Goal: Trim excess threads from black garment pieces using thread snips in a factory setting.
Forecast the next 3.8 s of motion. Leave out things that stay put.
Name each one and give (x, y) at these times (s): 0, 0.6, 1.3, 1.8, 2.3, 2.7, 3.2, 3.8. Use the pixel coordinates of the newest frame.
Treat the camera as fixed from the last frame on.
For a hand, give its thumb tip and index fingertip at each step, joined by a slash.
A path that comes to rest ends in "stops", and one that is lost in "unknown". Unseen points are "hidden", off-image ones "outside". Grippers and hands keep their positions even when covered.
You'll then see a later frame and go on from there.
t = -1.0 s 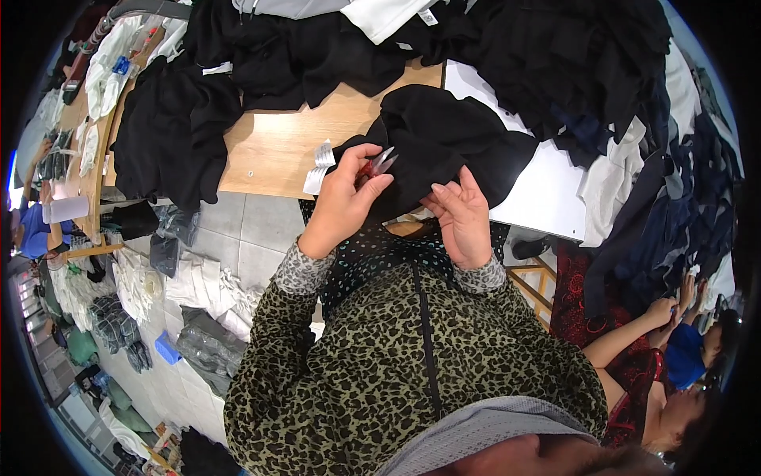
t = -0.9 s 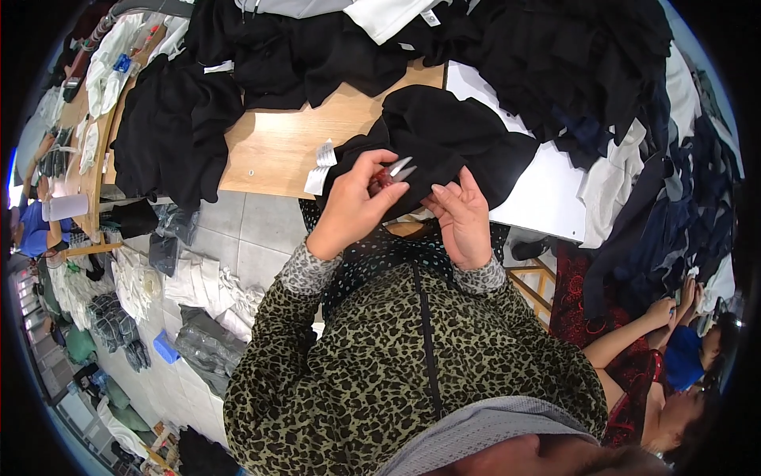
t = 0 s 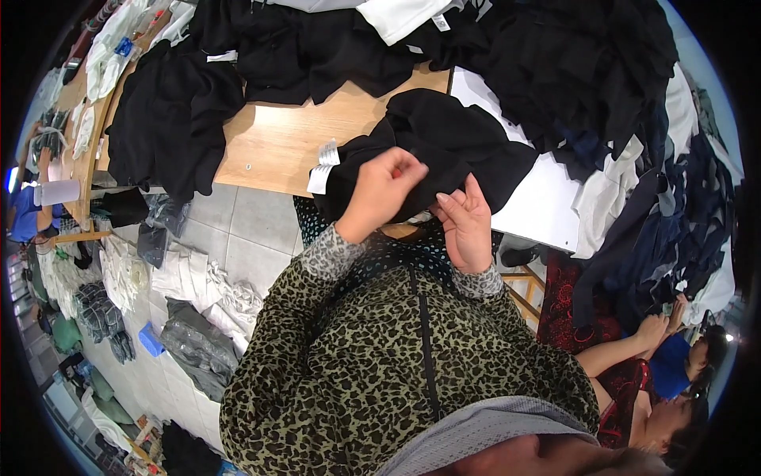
red-handled thread snips: (398, 171) (403, 167) (405, 192) (408, 192) (408, 191) (409, 192) (402, 186) (385, 177)
left hand: (424, 170)/(416, 170) (419, 170)/(413, 168) (411, 205)/(401, 181) (417, 205)/(407, 180) (415, 203)/(405, 180) (415, 203)/(405, 180) (408, 198)/(400, 175) (404, 184)/(403, 175)
right hand: (444, 193)/(456, 164) (449, 193)/(454, 166) (448, 191)/(450, 165) (447, 192)/(448, 166) (448, 192)/(449, 166) (447, 193)/(448, 167) (448, 193)/(447, 167) (418, 196)/(424, 167)

